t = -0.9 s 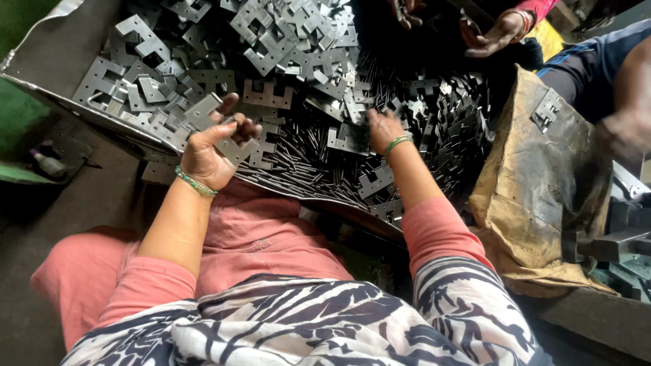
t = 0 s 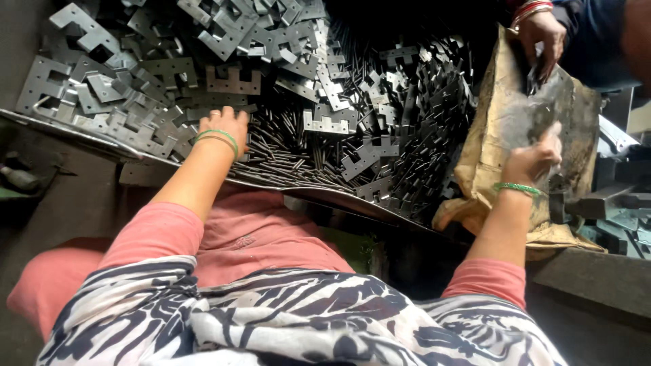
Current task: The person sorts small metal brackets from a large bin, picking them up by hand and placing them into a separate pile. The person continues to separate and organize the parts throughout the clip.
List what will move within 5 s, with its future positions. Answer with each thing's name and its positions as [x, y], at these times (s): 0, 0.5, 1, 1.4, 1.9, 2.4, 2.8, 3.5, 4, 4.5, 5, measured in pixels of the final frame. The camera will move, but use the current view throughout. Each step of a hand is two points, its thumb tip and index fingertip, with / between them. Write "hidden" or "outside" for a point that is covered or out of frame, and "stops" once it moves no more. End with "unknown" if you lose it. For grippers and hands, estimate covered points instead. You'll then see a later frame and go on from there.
steel hinge bracket: [539, 163] [527, 149] [527, 149] [527, 149] [527, 149] [527, 149] [527, 149] hidden hidden hidden hidden
notched dark steel plate: [368, 156] [359, 168] [381, 134] [374, 140] [376, 140] [376, 140] [376, 140] [376, 140] [376, 140] [376, 140] [403, 129]
steel hinge bracket: hidden hidden [252, 139] [270, 133] [223, 138] [293, 163] [377, 110] [507, 126] [523, 127] [543, 146] [543, 146]
steel hinge bracket: hidden hidden hidden hidden hidden hidden hidden hidden hidden [251, 146] [231, 90]
left hand: [243, 144]/[241, 121] [237, 130]/[239, 118] [244, 149]/[256, 128] [258, 125]/[270, 107] [221, 115]/[230, 103] [279, 118]/[304, 135] [194, 132]/[165, 107] [208, 171]/[186, 131] [202, 157]/[198, 151] [262, 157]/[256, 146] [220, 58]/[244, 58]
right hand: [526, 142]/[539, 123] [381, 161]/[362, 140] [410, 143]/[415, 130] [371, 146]/[365, 129] [350, 169]/[343, 151] [304, 165]/[299, 145] [388, 124]/[382, 106] [497, 138]/[512, 107] [509, 148]/[524, 119] [392, 140]/[391, 123] [407, 128]/[412, 116]

